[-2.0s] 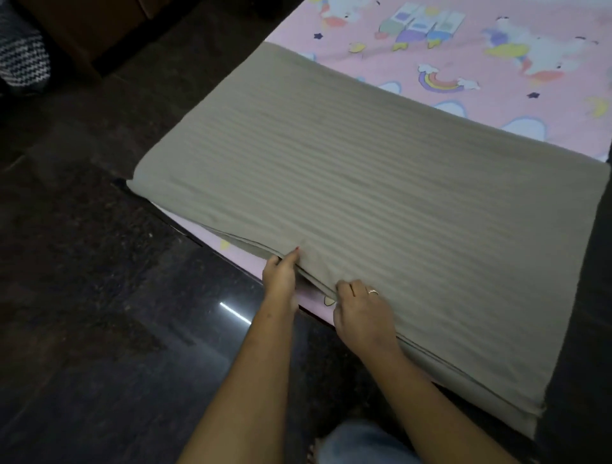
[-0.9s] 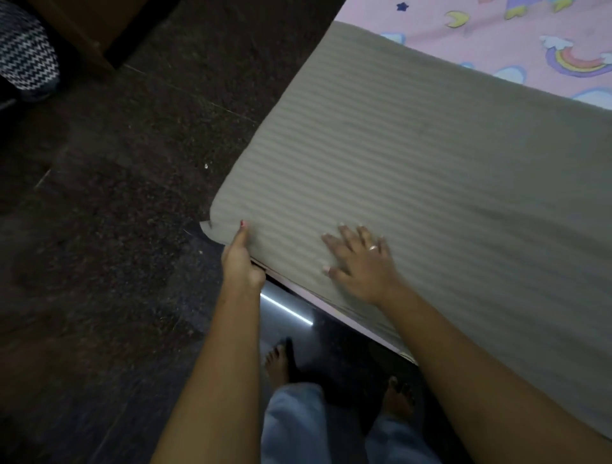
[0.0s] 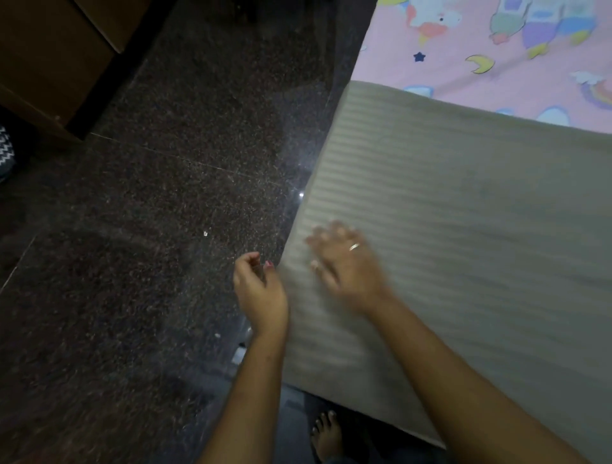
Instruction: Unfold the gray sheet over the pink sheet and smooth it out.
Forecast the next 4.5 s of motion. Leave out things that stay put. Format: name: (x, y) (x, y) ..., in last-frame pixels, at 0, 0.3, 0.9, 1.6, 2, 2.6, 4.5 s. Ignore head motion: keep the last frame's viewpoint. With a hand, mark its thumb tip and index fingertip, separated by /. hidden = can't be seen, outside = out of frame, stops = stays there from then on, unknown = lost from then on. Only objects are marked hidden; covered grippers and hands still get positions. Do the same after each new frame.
gray striped sheet: (473, 258) (480, 267) (488, 241) (463, 225) (466, 251) (456, 264) (557, 300)
left hand: (265, 263)/(259, 255) (356, 221)/(341, 193) (350, 214)/(323, 189) (348, 209)/(313, 189) (251, 263)/(217, 249) (235, 278)/(214, 260) (519, 283)/(520, 259)
right hand: (314, 263)/(310, 240) (459, 198)/(481, 177) (325, 169)/(324, 141) (318, 157)/(320, 131) (252, 276)/(244, 272) (244, 357)/(239, 342) (405, 346)/(406, 320)

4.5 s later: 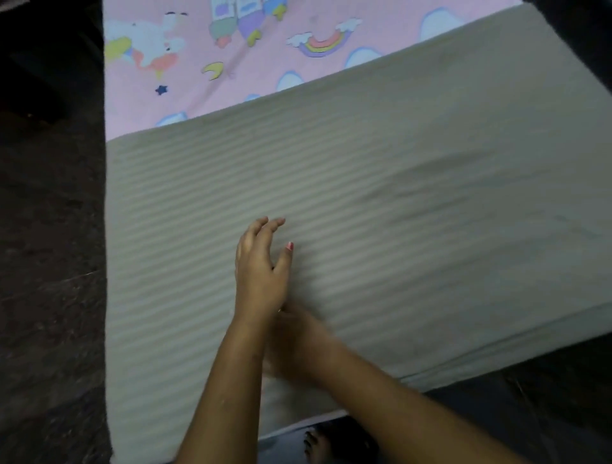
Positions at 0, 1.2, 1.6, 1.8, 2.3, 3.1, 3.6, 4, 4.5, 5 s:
gray striped sheet: (359, 225) (370, 230) (385, 206) (377, 203) (400, 196) (379, 201) (374, 201) (373, 188) (318, 202) (321, 198)
left hand: (289, 240)/(283, 218) (436, 288)/(414, 249) (491, 253)/(477, 218) (513, 244)/(498, 208) (552, 232)/(536, 195) (552, 234)/(552, 204) (552, 232)/(540, 186) (365, 162)/(344, 141) (294, 139)/(288, 118) (287, 130)/(276, 109)
right hand: (256, 348)/(260, 320) outside (514, 212)/(522, 184) outside outside outside outside (382, 179)/(375, 161) (293, 128)/(291, 107) (301, 109)/(298, 86)

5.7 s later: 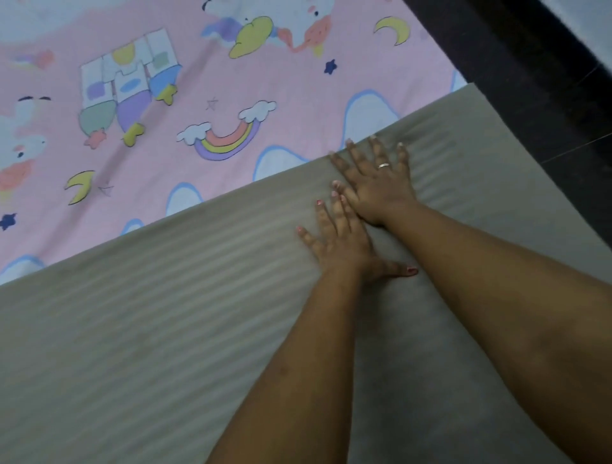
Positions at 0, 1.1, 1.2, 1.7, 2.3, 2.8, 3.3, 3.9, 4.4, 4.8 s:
gray striped sheet: (287, 335) (332, 335) (334, 339) (351, 346) (422, 317) (468, 312) (438, 298) (326, 372) (262, 396) (207, 405)
left hand: (414, 269)/(341, 195) (436, 255)/(367, 189) (460, 265)/(397, 198) outside/(593, 299) (584, 241)/(558, 201) (507, 146)/(472, 121) outside/(600, 274) (442, 332)/(427, 278) (146, 356)/(117, 325) (42, 354)/(13, 328)
right hand: (337, 180)/(334, 149) (534, 175)/(529, 197) (559, 201)/(553, 221) outside (608, 324)/outside (600, 327)/outside outside (505, 323)/(506, 287) (302, 284)/(321, 244) (138, 289)/(161, 248)

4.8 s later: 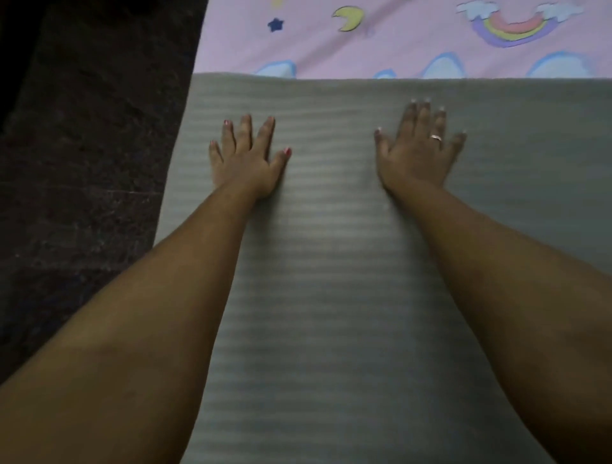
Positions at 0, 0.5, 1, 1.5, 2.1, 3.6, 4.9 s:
gray striped sheet: (382, 263) (375, 226) (357, 227) (387, 240) (380, 253) (401, 253) (430, 256)
left hand: (285, 147)/(267, 116) (160, 241)/(156, 220) (95, 417)/(110, 432) (189, 271)/(171, 250) (250, 154)/(214, 134) outside outside
right hand: (381, 133)/(413, 106) (177, 212)/(182, 172) (125, 432)/(115, 394) (212, 305)/(202, 279) (231, 145)/(218, 108) outside outside

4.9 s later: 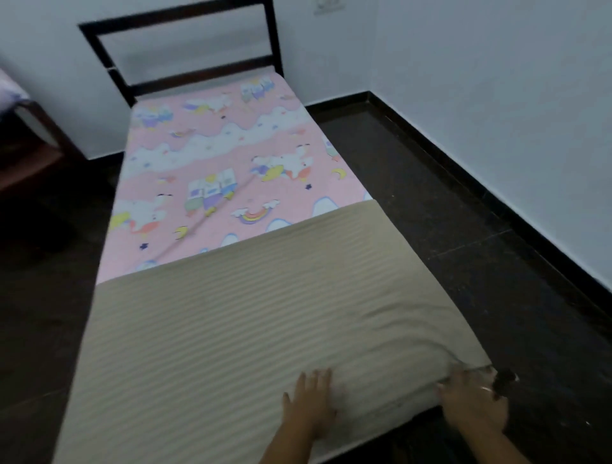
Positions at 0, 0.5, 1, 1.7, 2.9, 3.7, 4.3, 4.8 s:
pink unicorn sheet: (220, 172) (220, 172) (220, 172) (220, 172) (220, 172) (220, 172) (220, 172) (260, 200)
left hand: (335, 404)/(326, 364) (169, 446)/(148, 365) outside unknown
right hand: (443, 372)/(460, 359) (279, 413)/(292, 341) outside outside outside (14, 206)/(40, 187) (113, 167)/(134, 158) (171, 213)/(188, 220)

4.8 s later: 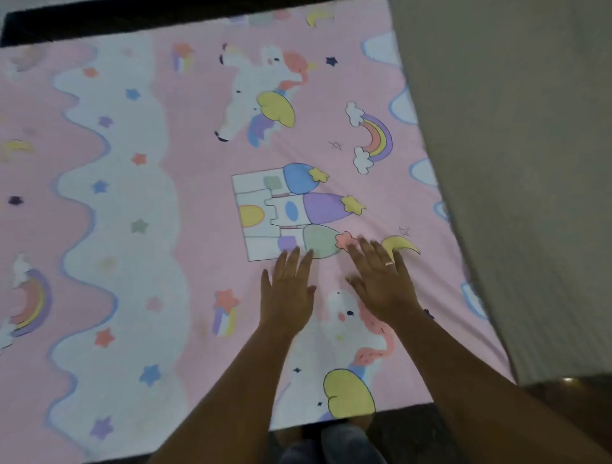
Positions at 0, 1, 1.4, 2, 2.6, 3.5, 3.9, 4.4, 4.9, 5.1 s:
pink unicorn sheet: (215, 215) (226, 228) (211, 228) (210, 224) (209, 228) (198, 230) (178, 229) (182, 229) (144, 234) (146, 236)
left hand: (313, 281)/(309, 246) (308, 253)/(300, 229) (213, 314)/(192, 303) (190, 322)/(177, 347) (167, 358)/(158, 377) (85, 411)/(88, 412) (80, 456)/(76, 463) outside outside outside
right hand: (351, 276)/(355, 253) (338, 236)/(345, 211) (249, 287)/(244, 266) (250, 257)/(248, 232) (197, 344)/(190, 317) (117, 412)/(144, 386) (84, 418)/(96, 421) (35, 424)/(66, 379) (13, 447)/(14, 431) (6, 412)/(12, 401)

